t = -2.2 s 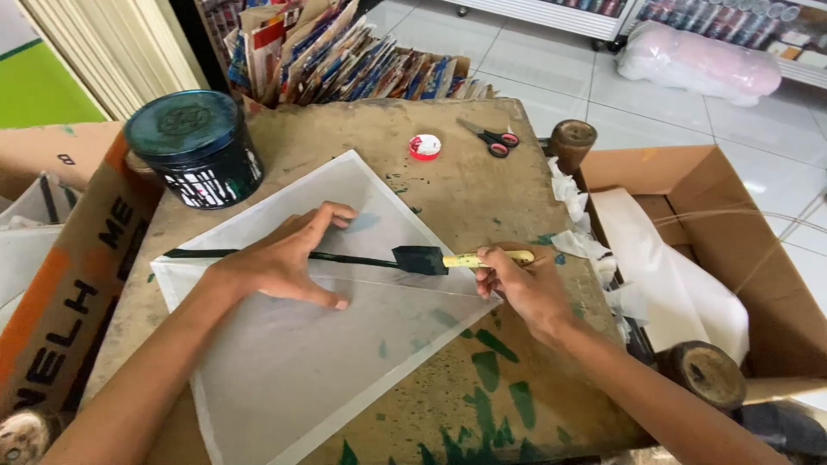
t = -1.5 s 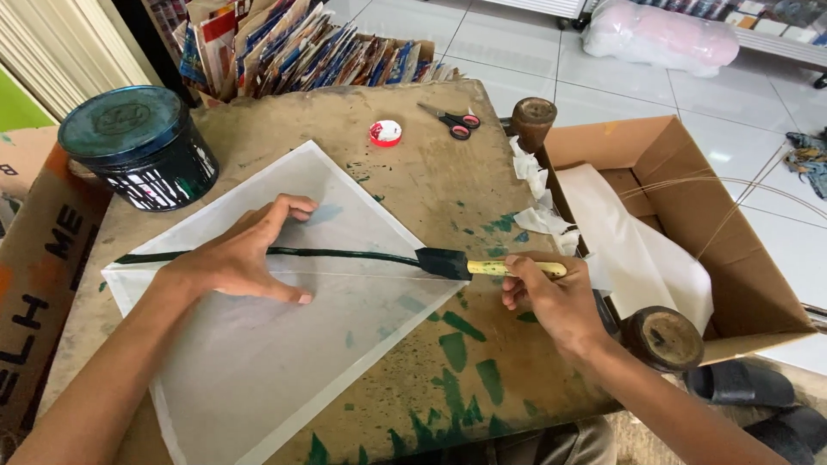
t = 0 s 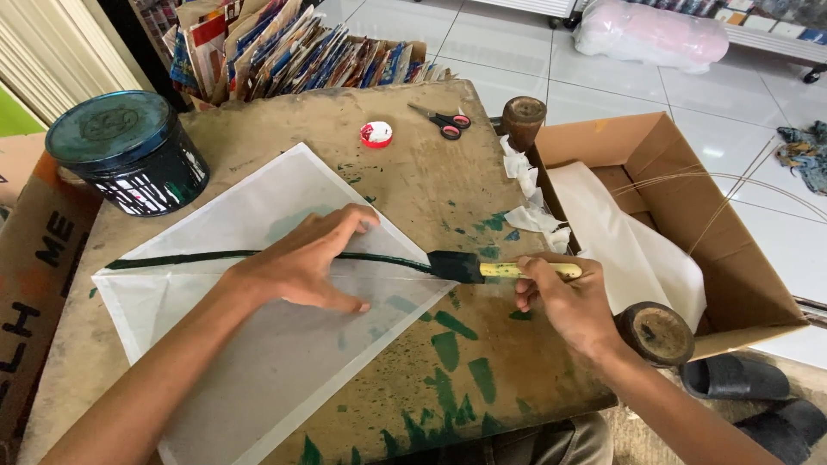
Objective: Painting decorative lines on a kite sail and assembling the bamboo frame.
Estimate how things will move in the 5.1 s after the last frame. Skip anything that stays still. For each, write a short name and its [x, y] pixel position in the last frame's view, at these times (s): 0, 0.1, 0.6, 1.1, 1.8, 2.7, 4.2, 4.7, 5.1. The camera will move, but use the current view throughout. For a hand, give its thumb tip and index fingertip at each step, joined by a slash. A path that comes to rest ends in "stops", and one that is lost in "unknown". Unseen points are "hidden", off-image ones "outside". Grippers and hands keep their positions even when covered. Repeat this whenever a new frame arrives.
paintbrush with yellow handle: [499, 269] [506, 263] [369, 220] [194, 247] [146, 248] [125, 268] [223, 273] [136, 265] [115, 273]
left hand: [354, 315]/[368, 237] [356, 313]/[367, 237] [219, 305]/[169, 216] [148, 329]/[56, 257] [149, 330]/[59, 257] [151, 332]/[45, 262] [156, 332]/[71, 266] [152, 333]/[58, 268] [159, 332]/[48, 264]
right hand: [522, 258]/[515, 274] [533, 253]/[525, 268] [396, 212]/[385, 216] [210, 240]/[203, 235] [145, 248]/[148, 237] [130, 274]/[120, 264] [230, 285]/[218, 271] [130, 272]/[136, 248] [117, 279]/[111, 264]

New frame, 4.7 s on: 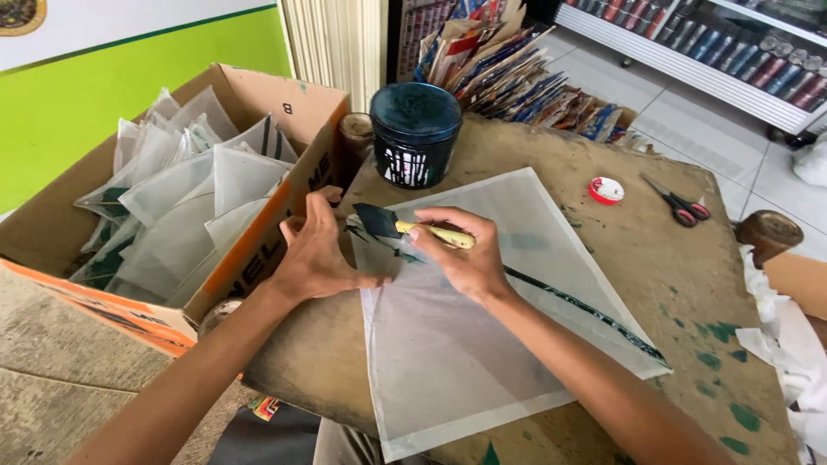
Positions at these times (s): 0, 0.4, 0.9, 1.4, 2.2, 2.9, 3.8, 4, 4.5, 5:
paintbrush with yellow handle: [411, 229] [391, 227] [395, 232] [406, 238] [460, 264] [526, 300] [498, 240] [458, 224] [425, 223] [446, 244]
left hand: [380, 282]/[343, 202] [383, 284]/[335, 197] [383, 282]/[345, 199] [385, 279]/[349, 202] [384, 283]/[351, 205] [381, 282]/[358, 208] [396, 292]/[371, 210] [391, 286]/[365, 207] stops
right hand: [407, 232]/[415, 214] [389, 232]/[392, 219] [396, 236]/[396, 222] [411, 241]/[410, 224] [463, 271]/[463, 248] [529, 307]/[527, 280] [502, 245]/[512, 223] [453, 232]/[465, 205] [418, 229]/[422, 206] [443, 250]/[444, 227]

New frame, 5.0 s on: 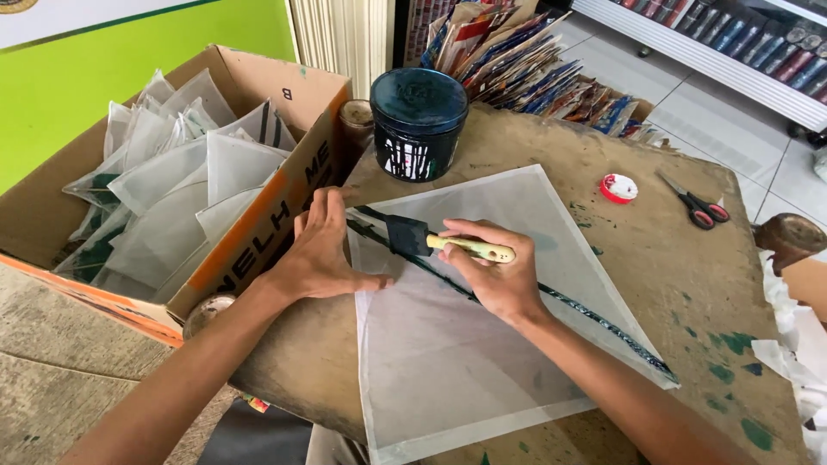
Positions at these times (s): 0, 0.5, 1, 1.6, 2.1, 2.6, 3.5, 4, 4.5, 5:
paintbrush with yellow handle: [447, 243] [455, 254] [500, 283] [571, 321] [579, 324] [592, 334] [721, 396] [750, 401] [752, 396] [777, 386]
white diamond kite with green lines: [491, 310] [493, 314] [487, 313] [484, 311] [506, 323] [502, 325] [507, 322] [504, 325] [516, 323] [508, 323]
left hand: [390, 288]/[359, 206] [391, 288]/[358, 205] [388, 288]/[358, 206] [389, 290]/[368, 210] [492, 352]/[544, 240] [507, 369]/[551, 263] [509, 369]/[555, 265] [498, 368]/[564, 269] [570, 402]/[629, 305] [558, 401]/[620, 310]
right hand: [444, 249]/[445, 225] [452, 260]/[450, 228] [498, 288]/[494, 256] [569, 332]/[570, 293] [579, 331]/[576, 292] [592, 349]/[589, 307] [721, 409]/[723, 349] [748, 414]/[755, 350] [743, 408]/[757, 344] [774, 401]/[795, 336]

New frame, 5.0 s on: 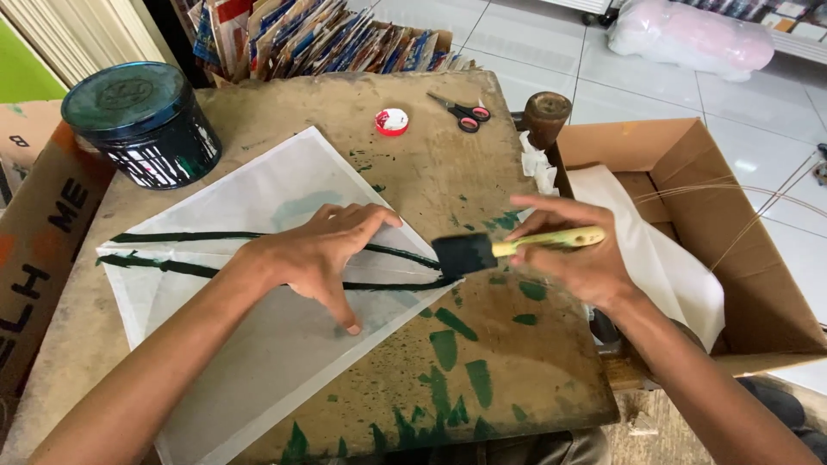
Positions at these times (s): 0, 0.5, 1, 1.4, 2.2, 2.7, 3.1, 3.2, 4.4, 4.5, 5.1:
paintbrush with yellow handle: [514, 245] [502, 237] [512, 244] [516, 236] [192, 197] [146, 211] [138, 210] [134, 209] [128, 209] [123, 210] [118, 211]
white diamond kite with green lines: [278, 291] [280, 289] [281, 289] [281, 289] [286, 291] [290, 283] [290, 281] [292, 281] [300, 280] stops
left hand: [354, 340]/[393, 233] [351, 341]/[388, 233] [349, 340]/[388, 232] [343, 340]/[376, 229] [167, 309]/[88, 226] [160, 303]/[69, 228] stops
right hand: [518, 258]/[512, 199] [504, 246]/[499, 193] [515, 251]/[507, 200] [513, 245]/[513, 198] [191, 199]/[184, 167] [147, 214]/[132, 183] [139, 215]/[123, 184] [136, 214]/[120, 184] [131, 215]/[113, 181] [128, 216]/[109, 184] [115, 216]/[100, 186]

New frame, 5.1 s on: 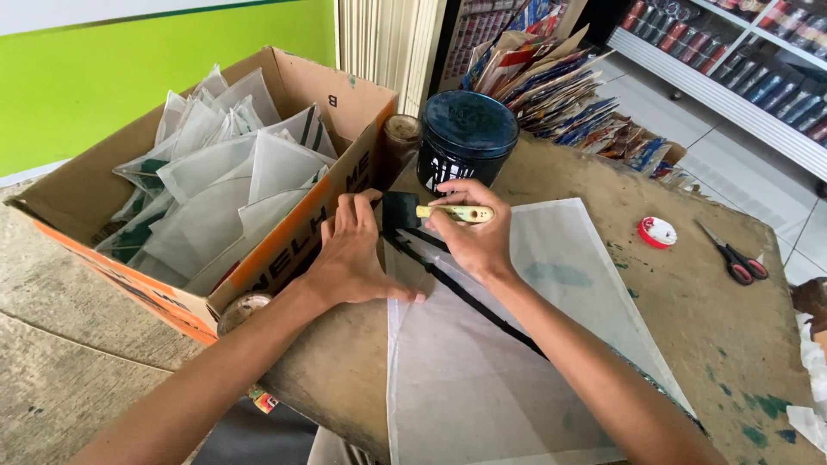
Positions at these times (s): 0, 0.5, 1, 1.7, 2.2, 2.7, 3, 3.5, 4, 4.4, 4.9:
paintbrush with yellow handle: [435, 212] [436, 212] [441, 214] [525, 122] [515, 132] stops
white diamond kite with green lines: [527, 338] [526, 338] [526, 338] [505, 334] [505, 334] [514, 334] [514, 336] [526, 350] [635, 421] hidden hidden
left hand: [419, 303]/[380, 199] [417, 302]/[381, 202] [418, 303]/[380, 201] [491, 175]/[471, 87] [484, 219]/[482, 201] [487, 217]/[489, 210] [496, 214]/[499, 209] [521, 214]/[533, 209] [670, 205]/[682, 175] outside unknown
right hand: [432, 215]/[435, 187] [434, 219]/[437, 192] [437, 217]/[443, 192] [526, 116]/[553, 109] [581, 120]/[571, 139] [524, 208]/[520, 174] [523, 212]/[517, 182] [553, 216]/[538, 193] [710, 190]/[694, 102] outside unknown

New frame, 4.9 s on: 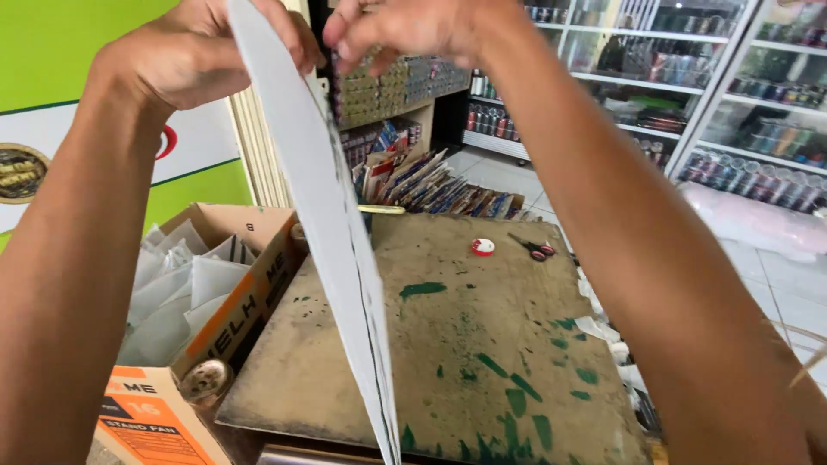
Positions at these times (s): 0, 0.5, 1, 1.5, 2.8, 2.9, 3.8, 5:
white diamond kite with green lines: [333, 232] [204, 219] [90, 155] [55, 121] [115, 183] [112, 185] [132, 229] [114, 230]
left hand: [277, 67]/[299, 59] [149, 71]/[178, 60] [25, 38]/[54, 13] outside [51, 141]/[57, 133] [50, 141]/[59, 135] [85, 201]/[97, 194] [62, 189]/[70, 183]
right hand: [339, 59]/[327, 50] [251, 118]/[217, 71] [180, 58]/[164, 25] [150, 48]/[142, 16] [173, 123]/[176, 121] [167, 124]/[158, 104] [181, 172]/[167, 156] [183, 191]/[163, 155]

